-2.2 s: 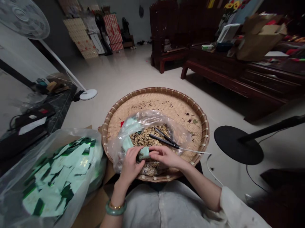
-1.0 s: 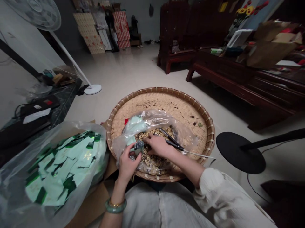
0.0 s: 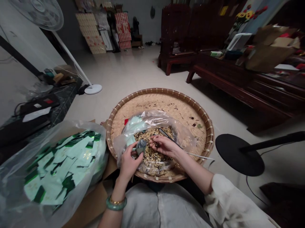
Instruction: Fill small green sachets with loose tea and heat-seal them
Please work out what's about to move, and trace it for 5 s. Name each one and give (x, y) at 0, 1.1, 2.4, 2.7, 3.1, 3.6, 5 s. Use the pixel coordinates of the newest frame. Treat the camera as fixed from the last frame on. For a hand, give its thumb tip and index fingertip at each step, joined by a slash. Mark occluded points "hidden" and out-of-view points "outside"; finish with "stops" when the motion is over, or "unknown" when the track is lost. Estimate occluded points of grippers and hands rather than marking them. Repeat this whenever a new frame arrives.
small green sachet: (140, 148) (147, 145) (131, 143) (131, 144) (132, 144) (135, 145) (145, 147)
left hand: (141, 152)/(138, 143) (147, 149)/(146, 139) (135, 145)/(129, 136) (135, 146)/(129, 137) (136, 146)/(131, 138) (138, 147)/(133, 138) (145, 152)/(145, 139)
right hand: (152, 140)/(152, 138) (163, 126)/(149, 129) (144, 163)/(139, 150) (144, 157)/(142, 154) (146, 155)/(143, 154) (145, 158)/(141, 155) (150, 141)/(144, 136)

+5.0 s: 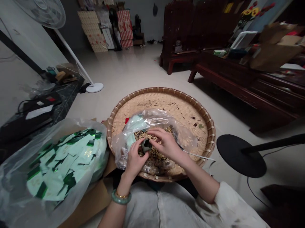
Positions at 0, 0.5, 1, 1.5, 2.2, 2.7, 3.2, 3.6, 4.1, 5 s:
small green sachet: (145, 146) (146, 147) (145, 150) (152, 147) (150, 155) (147, 151) (150, 155) (150, 157) (150, 157) (148, 154)
black handheld heat sealer: (179, 146) (179, 146) (179, 146) (179, 146) (179, 146) (165, 138) (163, 144) (163, 144) (164, 143) (165, 136)
left hand: (145, 151)/(145, 139) (145, 152)/(145, 140) (147, 154)/(146, 141) (148, 159)/(149, 150) (156, 152)/(155, 148) (155, 152)/(152, 147) (159, 157)/(154, 152) (152, 145)/(154, 152) (151, 146)/(153, 152) (148, 145)/(151, 152)
right hand: (151, 140)/(144, 135) (152, 150)/(149, 150) (151, 155)/(149, 154) (159, 143)/(163, 148) (153, 146)/(156, 148) (166, 144)/(165, 132) (159, 148)/(154, 142) (159, 148)/(154, 142) (161, 148)/(156, 141) (161, 140)/(160, 137)

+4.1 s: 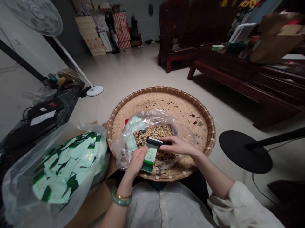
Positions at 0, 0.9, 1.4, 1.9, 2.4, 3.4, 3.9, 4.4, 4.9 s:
small green sachet: (132, 142) (132, 142) (132, 142) (132, 142) (145, 139) (149, 152) (151, 152) (151, 150) (149, 150)
black handheld heat sealer: (162, 142) (164, 136) (168, 140) stops
left hand: (149, 146)/(153, 153) (147, 146)/(150, 153) (153, 149)/(151, 160) (68, 166)/(95, 138) (144, 148)/(139, 138) (150, 150)/(154, 148) (147, 150)/(151, 151) (149, 157)/(151, 143) (147, 157)/(149, 143)
right hand: (160, 148)/(155, 141) (160, 140)/(159, 137) (148, 144)/(154, 149) (135, 146)/(136, 141) (147, 149)/(143, 138) (154, 146)/(151, 146) (154, 152)/(154, 159) (153, 146)/(151, 153) (150, 149)/(153, 155)

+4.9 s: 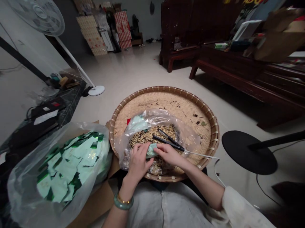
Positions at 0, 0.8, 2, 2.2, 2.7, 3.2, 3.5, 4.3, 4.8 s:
small green sachet: (152, 150) (126, 147) (136, 148) (138, 145) (149, 148) (147, 149) (148, 151) (140, 146) (145, 148)
left hand: (150, 157)/(151, 143) (135, 150)/(129, 146) (136, 151)/(130, 142) (137, 150)/(132, 143) (150, 152)/(146, 139) (150, 153)/(147, 141) (148, 154)/(148, 145) (140, 146)/(141, 140) (149, 149)/(142, 137)
right hand: (153, 149)/(155, 155) (142, 160)/(137, 140) (144, 153)/(142, 146) (150, 148)/(147, 143) (156, 151)/(151, 142) (155, 151)/(151, 149) (155, 154)/(153, 154) (146, 144)/(148, 144) (143, 142)/(145, 146)

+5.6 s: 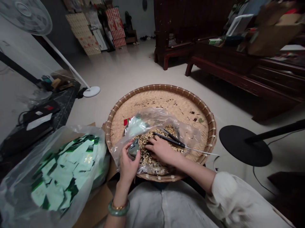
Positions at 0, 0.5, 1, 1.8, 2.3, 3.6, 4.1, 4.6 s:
small green sachet: (133, 149) (132, 148) (137, 150) (143, 151) (143, 150) (138, 152) (135, 152) (135, 152)
left hand: (138, 151)/(131, 143) (137, 149)/(130, 143) (142, 152)/(135, 141) (146, 154)/(143, 142) (145, 153)/(142, 140) (141, 154)/(135, 139) stops
right hand: (152, 155)/(146, 149) (153, 150)/(149, 146) (154, 147)/(149, 143) (149, 146)/(143, 141) (149, 144)/(140, 140) (150, 137)/(144, 136) (145, 152)/(143, 153) (144, 146)/(140, 142)

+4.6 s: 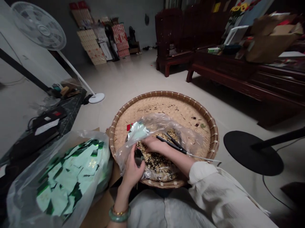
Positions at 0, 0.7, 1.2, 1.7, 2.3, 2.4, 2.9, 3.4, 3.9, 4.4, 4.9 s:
small green sachet: (138, 156) (142, 157) (142, 158) (142, 162) (146, 164) (146, 163) (144, 159) (148, 155) (155, 151) (154, 158) (153, 154)
left hand: (142, 159)/(136, 144) (145, 160)/(138, 143) (145, 160)/(138, 143) (145, 163)/(140, 145) (146, 168)/(146, 147) (146, 167)/(145, 147) (146, 162)/(141, 144) (148, 161)/(142, 144) (149, 160)/(146, 147) (159, 164)/(156, 154) (156, 166)/(154, 156)
right hand: (147, 151)/(143, 147) (146, 150)/(141, 149) (143, 153)/(138, 148) (148, 154)/(146, 154) (149, 157)/(147, 156) (150, 158)/(148, 158) (155, 149)/(150, 145) (155, 152)/(154, 155) (153, 145)/(157, 150) (149, 148)/(159, 151) (156, 152)/(161, 155)

